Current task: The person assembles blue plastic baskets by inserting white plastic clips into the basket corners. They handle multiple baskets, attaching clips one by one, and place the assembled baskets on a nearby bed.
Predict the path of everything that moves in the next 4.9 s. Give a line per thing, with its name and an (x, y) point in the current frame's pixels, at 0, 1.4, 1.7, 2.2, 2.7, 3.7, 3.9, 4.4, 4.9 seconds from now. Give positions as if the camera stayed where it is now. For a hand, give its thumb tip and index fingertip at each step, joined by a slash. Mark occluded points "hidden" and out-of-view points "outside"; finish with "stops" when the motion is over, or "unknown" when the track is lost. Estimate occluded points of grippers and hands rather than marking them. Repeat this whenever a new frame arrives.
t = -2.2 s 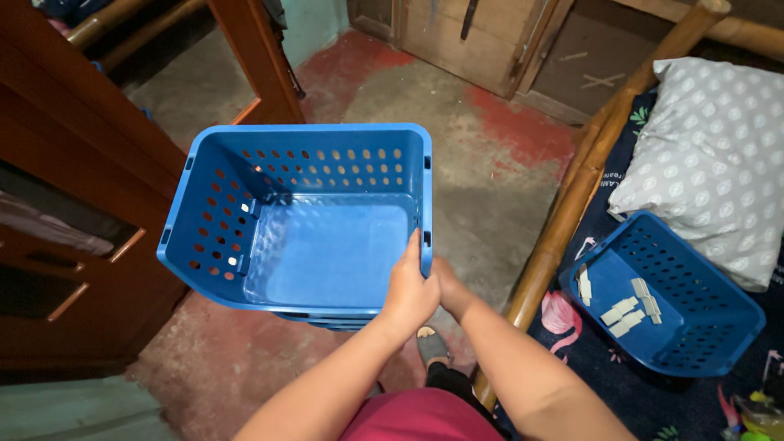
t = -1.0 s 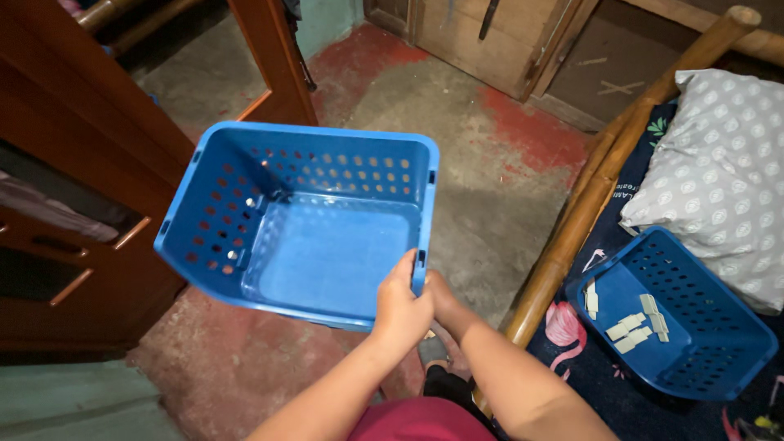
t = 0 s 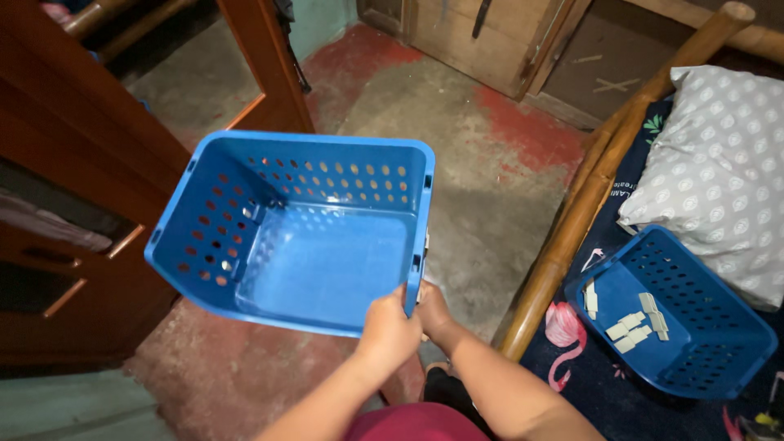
left hand: (411, 313)/(417, 287) (416, 318)/(423, 285) (412, 340)/(422, 298) (409, 190)/(427, 155) (438, 133)/(417, 153) (439, 143)/(421, 157) (453, 184)/(416, 174) (443, 217)/(428, 206) (434, 227)/(423, 206)
right hand: (400, 303)/(402, 297) (402, 309)/(403, 306) (417, 318)/(403, 298) (418, 242)/(421, 232) (413, 234)/(412, 229) (407, 248)/(405, 242) (410, 241)/(409, 238) (422, 222)/(413, 225) (420, 227)/(410, 231)

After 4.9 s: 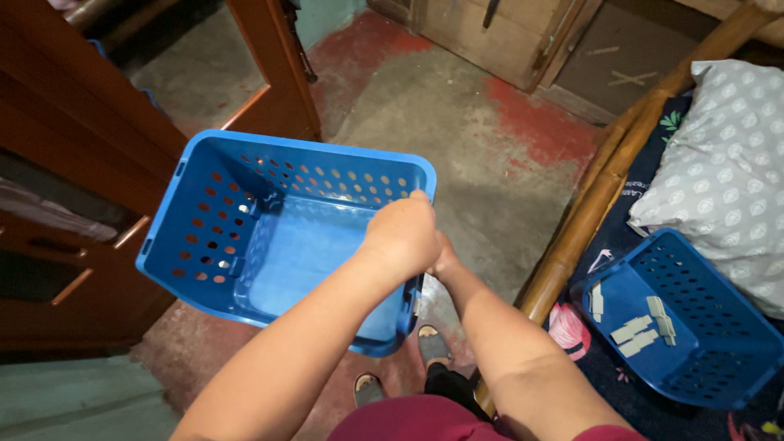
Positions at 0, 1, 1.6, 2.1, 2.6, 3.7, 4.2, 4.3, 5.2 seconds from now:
blue perforated plastic basket: (292, 239) (335, 238) (328, 249) (330, 240) (314, 250) (650, 273) (779, 364) (772, 376) (728, 369)
left hand: (428, 238)/(417, 214) (426, 222)/(417, 199) (411, 213)/(402, 189) (430, 193)/(410, 179) (439, 206)/(427, 190) (502, 196)/(468, 154) (640, 281)/(631, 250) (647, 295)/(640, 262) (641, 305)/(636, 278)
right hand: (420, 228)/(409, 231) (403, 235)/(394, 222) (464, 234)/(464, 211) (394, 276)/(427, 193) (414, 245)/(432, 207) outside outside outside outside

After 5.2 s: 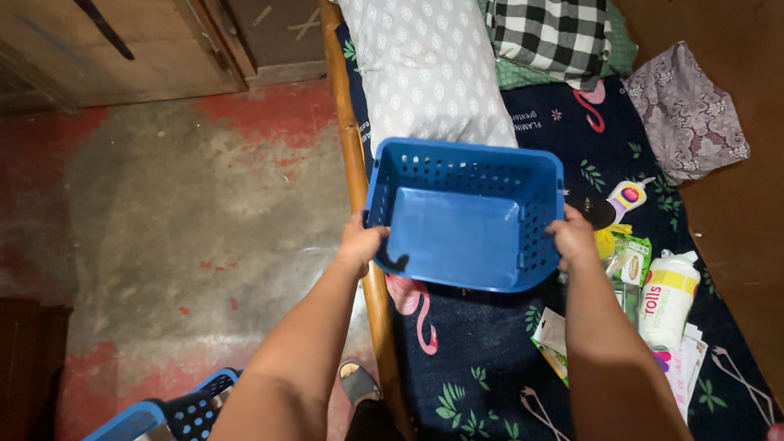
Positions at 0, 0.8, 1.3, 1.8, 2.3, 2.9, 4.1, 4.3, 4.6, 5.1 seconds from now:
blue perforated plastic basket: (466, 216) (461, 218) (461, 214) (455, 213) (444, 206) stops
blue perforated basket on stacked rack: (159, 425) (159, 425) (159, 425) (159, 425) (159, 425) (159, 425) outside outside outside outside
left hand: (389, 229)/(375, 209) (389, 227)/(373, 211) (389, 228)/(374, 211) (391, 231)/(377, 209) (365, 231)/(352, 206) (176, 361)/(158, 334) (284, 395)/(272, 381) (284, 388)/(272, 375) (287, 387)/(274, 371) (288, 398)/(282, 388)
right hand: (549, 229)/(548, 204) (534, 226)/(546, 205) (537, 233)/(546, 215) (513, 221)/(530, 206) (432, 212)/(452, 190) (216, 319)/(218, 279) outside outside/(205, 432) outside/(202, 428) outside/(206, 434)

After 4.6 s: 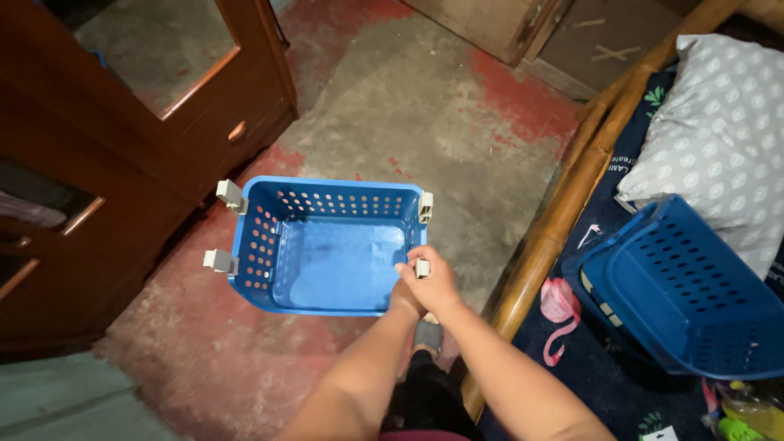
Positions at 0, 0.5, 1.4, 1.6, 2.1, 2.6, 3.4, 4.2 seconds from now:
white plastic clip: (421, 268) (421, 264) (461, 213) (459, 220) (436, 217) (433, 215) (428, 203) (584, 253)
white plastic clip: (425, 207) (425, 207) (425, 207) (425, 207) (425, 210) (425, 209) (418, 194) (575, 235)
left hand: (434, 288)/(435, 269) (429, 295)/(426, 284) (428, 287)/(406, 256) (435, 286)/(410, 257) (429, 258)/(415, 236) (420, 263)/(411, 240) (416, 263)/(408, 239) (413, 246)/(398, 226)
right hand: (400, 267)/(410, 257) (403, 267)/(410, 263) (435, 205)/(446, 208) (437, 219)/(445, 216) (407, 223)/(422, 201) (411, 219)/(423, 207) (400, 206)/(414, 190) (581, 228)/(593, 230)

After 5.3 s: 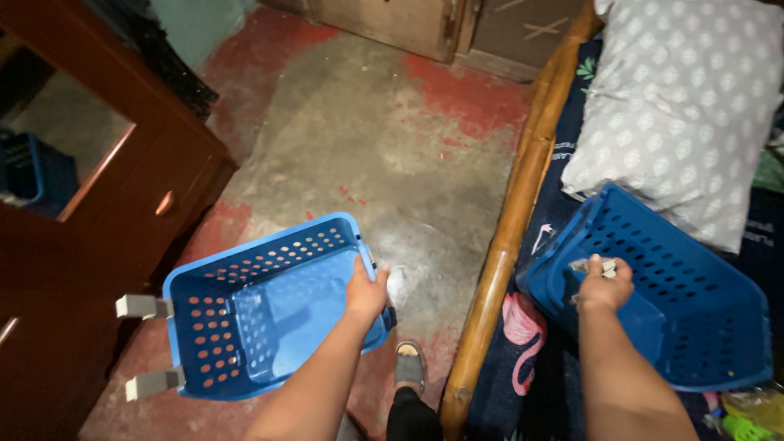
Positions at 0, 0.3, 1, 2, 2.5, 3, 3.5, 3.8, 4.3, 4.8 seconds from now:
blue perforated basket on stacked rack: (276, 309) (275, 309) (306, 306) (329, 292) (326, 295) (327, 288) (332, 293) (321, 300) (331, 297) (333, 296)
white plastic clip: (605, 269) (584, 259) (586, 274) stops
white plastic clip: (586, 266) (576, 249) (582, 265) stops
white plastic clip: (153, 385) (153, 385) (153, 385) (188, 384) (195, 380) (148, 429) (168, 348) (223, 337) (204, 353) (209, 355)
left hand: (385, 267)/(358, 253) (390, 276)/(363, 257) (288, 324)/(267, 319) (274, 335)/(276, 334) (273, 338)/(269, 334) (275, 337)/(269, 329) (269, 345)/(265, 341) (258, 334)/(250, 334) (241, 310)/(245, 321) (242, 318)/(243, 321)
right hand: (591, 255)/(609, 259) (577, 244)/(585, 250) (321, 262)/(328, 245) (215, 370)/(224, 356) (226, 361)/(228, 357) (198, 388)/(195, 386) (203, 317)/(219, 312) (239, 294)/(244, 290) (190, 311)/(201, 281) (203, 307)/(211, 290)

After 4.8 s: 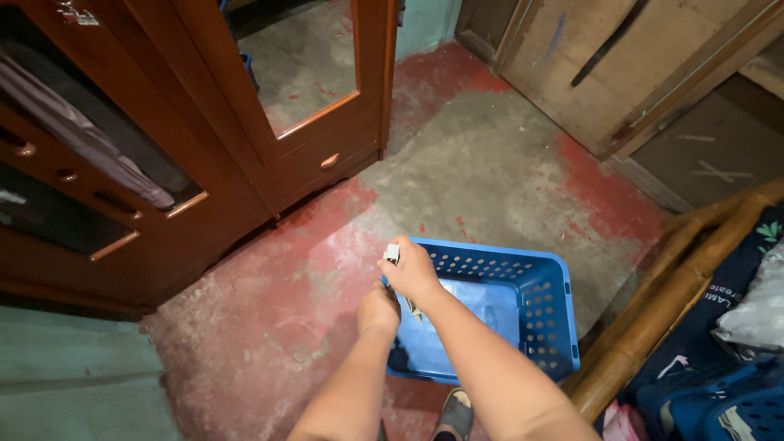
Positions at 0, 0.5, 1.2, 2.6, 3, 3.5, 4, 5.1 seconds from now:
blue perforated basket on stacked rack: (483, 311) (482, 312) (477, 317) (463, 277) stops
white plastic clip: (414, 306) (416, 307) (421, 268) (568, 318) (696, 374) (728, 440) (737, 417) (737, 417)
white plastic clip: (392, 254) (389, 256) (400, 218) (628, 277) (778, 349) outside (743, 407) outside
left hand: (390, 289)/(385, 292) (388, 290)/(383, 292) (388, 290)/(380, 295) (533, 319)/(530, 297) (655, 369)/(671, 355) (721, 436)/(738, 422) (714, 411)/(729, 396) (449, 297)/(449, 274)
right hand: (381, 263)/(392, 252) (380, 264)/(390, 253) (390, 224)/(402, 214) (570, 266)/(584, 264) (715, 333)/(734, 340) outside (751, 412)/(755, 423) (514, 290)/(529, 280)

